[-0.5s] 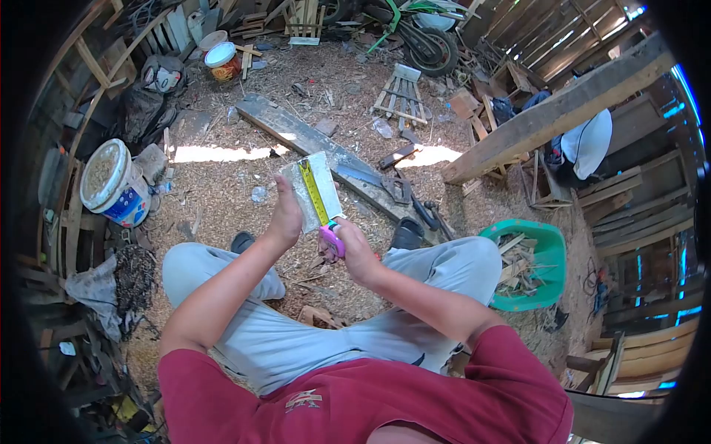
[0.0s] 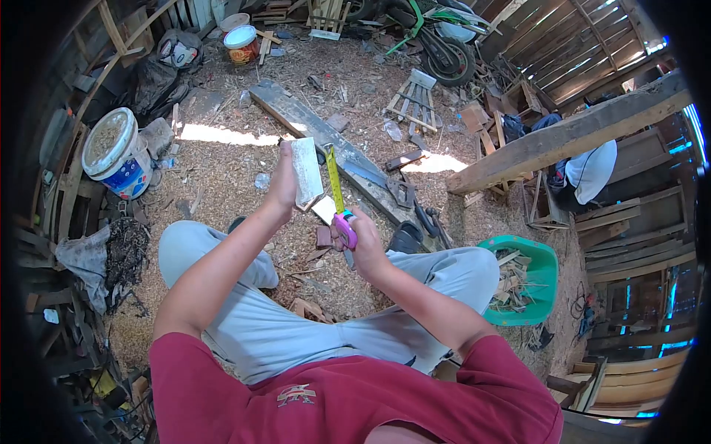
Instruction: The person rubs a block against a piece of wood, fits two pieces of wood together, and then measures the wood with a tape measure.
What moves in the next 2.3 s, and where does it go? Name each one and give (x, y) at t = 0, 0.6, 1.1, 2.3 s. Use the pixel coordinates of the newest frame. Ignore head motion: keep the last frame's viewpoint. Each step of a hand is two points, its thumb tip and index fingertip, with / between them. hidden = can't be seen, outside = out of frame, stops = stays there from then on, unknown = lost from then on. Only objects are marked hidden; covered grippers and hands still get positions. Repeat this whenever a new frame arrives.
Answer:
pink tape measure with yellow blade: (344, 228) (370, 206) (366, 224) (346, 206)
flat whitish wood piece: (307, 172) (296, 238) (306, 257) (306, 257)
flat whitish wood piece: (324, 209) (324, 209) (333, 209) (303, 158)
left hand: (284, 143)/(312, 151) (298, 232)/(295, 227) (323, 222)/(326, 211) (289, 136)/(315, 141)
right hand: (351, 218)/(334, 219) (374, 197)/(365, 206) (370, 217)/(363, 225) (353, 194)/(339, 204)

